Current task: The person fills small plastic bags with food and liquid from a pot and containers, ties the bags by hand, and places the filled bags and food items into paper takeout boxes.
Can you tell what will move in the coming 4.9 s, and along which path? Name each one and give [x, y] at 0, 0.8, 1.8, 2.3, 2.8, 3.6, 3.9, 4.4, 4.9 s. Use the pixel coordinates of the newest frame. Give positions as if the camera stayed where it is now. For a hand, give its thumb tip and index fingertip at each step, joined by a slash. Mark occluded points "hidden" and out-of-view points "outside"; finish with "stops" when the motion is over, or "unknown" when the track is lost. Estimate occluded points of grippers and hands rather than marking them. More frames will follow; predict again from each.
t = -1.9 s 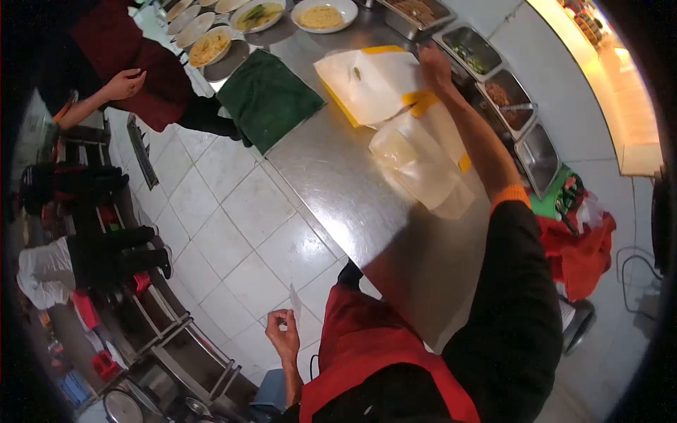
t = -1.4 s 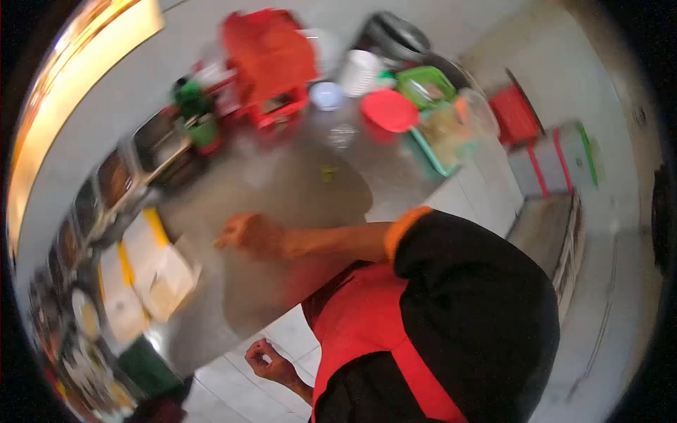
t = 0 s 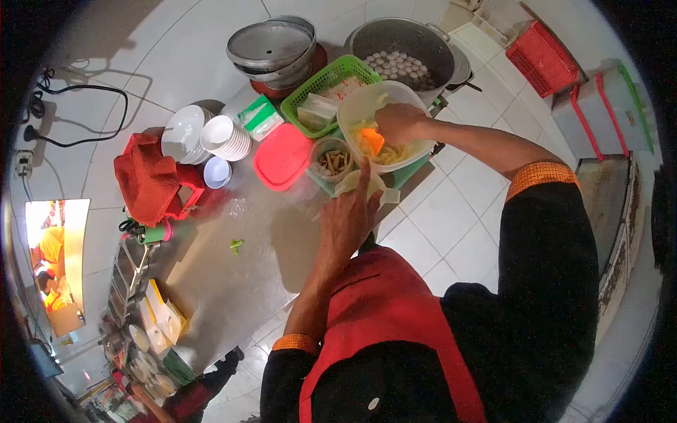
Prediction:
small clear plastic bag: [305, 194] [302, 202] [233, 376] [256, 334] [295, 294] [304, 283] [294, 305] [252, 370] [233, 398]
orange plastic spoon: [370, 141] [385, 117] [156, 330] [176, 204] [372, 138] [367, 133] [375, 121] [189, 251] [145, 343]
left hand: [378, 198]/[363, 159] [374, 199]/[362, 160] [236, 384]/[233, 377] [257, 347]/[258, 340] [294, 301]/[294, 294] [300, 288]/[300, 282] [292, 293]/[292, 287] [245, 342]/[245, 335] [232, 400]/[233, 398]
right hand: [386, 132]/[392, 128] [412, 115]/[420, 119] [164, 321]/[162, 316] [192, 235]/[196, 217] [386, 130]/[393, 129] [395, 140]/[395, 135] [411, 123]/[410, 127] [192, 256]/[197, 249] [150, 336]/[148, 334]

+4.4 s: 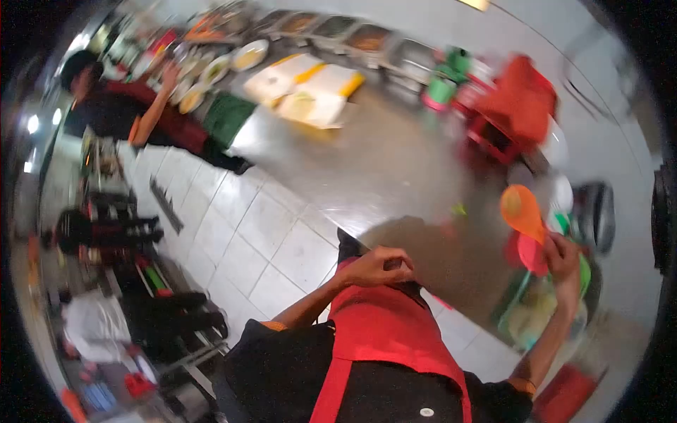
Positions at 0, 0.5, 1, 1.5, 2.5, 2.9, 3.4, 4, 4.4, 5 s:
small clear plastic bag: [333, 266] [235, 216] [239, 223] [236, 220] [307, 207] [422, 266] [405, 228] [396, 219] [412, 208] [423, 222]
orange plastic spoon: [524, 213] [282, 72] [310, 86] [301, 99] [582, 238] [573, 292] [557, 340] stops
left hand: [406, 272]/[409, 267] [229, 215]/[233, 216] [240, 208]/[244, 211] [237, 209]/[239, 210] [303, 193]/[303, 193] [422, 249]/[425, 252] [388, 206]/[391, 209] [405, 218]/[397, 221] [396, 206]/[401, 206] [417, 213]/[406, 207]
right hand: [543, 239]/[537, 234] [280, 76]/[282, 73] [304, 90]/[307, 85] [301, 96]/[303, 92] [564, 270]/[574, 264] [563, 331]/[577, 318] [453, 247]/[451, 246] [394, 224]/[408, 220] [420, 221]/[431, 203] [428, 234]/[451, 217]

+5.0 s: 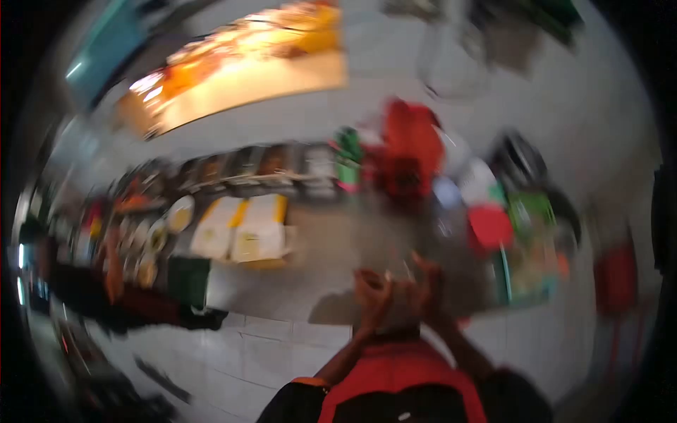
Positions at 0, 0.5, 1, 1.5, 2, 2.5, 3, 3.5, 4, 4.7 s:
small clear plastic bag: [399, 278] [488, 291] [513, 276] [512, 281] [508, 280] [507, 279] [506, 279] [506, 273] hidden hidden
translucent plastic measuring jug: [528, 278] [528, 278] [534, 276] [536, 277] [537, 276] [536, 274] [535, 276] [593, 276] [553, 222] [530, 217]
left hand: [390, 276]/[380, 277] [484, 287]/[479, 283] [510, 269]/[506, 268] [512, 270]/[507, 268] [509, 268]/[504, 267] [510, 267]/[503, 268] [506, 267]/[500, 270] [503, 269]/[498, 269] [501, 271]/[497, 272] [506, 275]/[502, 277]
right hand: [408, 283]/[415, 261] [541, 286]/[545, 290] [547, 273]/[549, 285] [545, 272]/[548, 281] [544, 268]/[550, 277] [543, 268]/[547, 273] [545, 274]/[549, 287] [602, 274]/[598, 281] [557, 223]/[556, 226] [537, 218]/[534, 219]

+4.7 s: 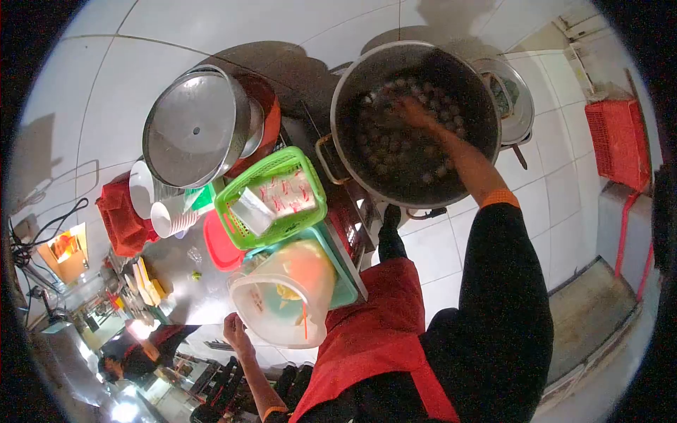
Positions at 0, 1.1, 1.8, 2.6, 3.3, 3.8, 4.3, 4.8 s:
small clear plastic bag: hidden [248, 313] [247, 310] [244, 312] [244, 322] [242, 328] [225, 336] [213, 338]
translucent plastic measuring jug: [381, 105] [394, 136] [395, 145] [463, 270] [264, 318] [249, 347] stops
left hand: [238, 316]/[239, 314] [242, 315]/[243, 313] [242, 317]/[242, 312] [235, 319]/[235, 310] [234, 321]/[234, 318] [228, 327]/[227, 322] [206, 331]/[208, 328] [211, 335]/[190, 325]
right hand: [394, 102]/[394, 101] [414, 128]/[412, 128] [411, 138]/[415, 134] [509, 326]/[518, 279] [282, 335]/[286, 327] [235, 322]/[237, 316] [217, 330]/[216, 326] [195, 334]/[196, 328]

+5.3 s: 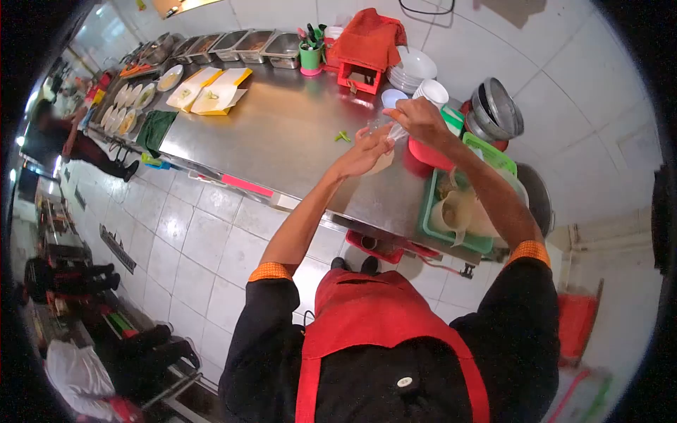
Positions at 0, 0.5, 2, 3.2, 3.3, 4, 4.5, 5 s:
small clear plastic bag: [383, 154] [336, 131] [262, 142] [257, 139] stops
left hand: [391, 143]/[391, 148] [333, 133]/[341, 135] [264, 129]/[262, 131] [263, 126]/[265, 132] [263, 128]/[265, 133] [256, 125]/[258, 125] stops
right hand: [393, 117]/[395, 112] [336, 130]/[327, 114] [263, 131]/[269, 132] [258, 125]/[257, 123] [260, 126]/[258, 124] stops

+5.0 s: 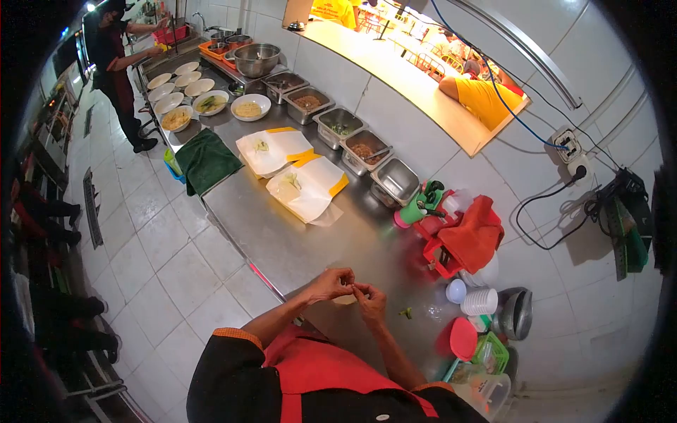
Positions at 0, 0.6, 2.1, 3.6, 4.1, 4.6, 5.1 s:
small clear plastic bag: [345, 297] [345, 297] [360, 294] hidden [332, 307] [332, 304] [328, 298]
left hand: [354, 288]/[350, 284] [353, 287]/[352, 282] [363, 289]/[362, 290] [334, 292]/[330, 288] [335, 297]/[332, 295] [336, 286]/[332, 286] [331, 285]/[332, 281]
right hand: [355, 287]/[355, 284] [357, 286]/[359, 282] [383, 272]/[380, 272] [340, 288]/[345, 293] [338, 297]/[344, 298] [336, 289]/[341, 288] [341, 285]/[342, 285]

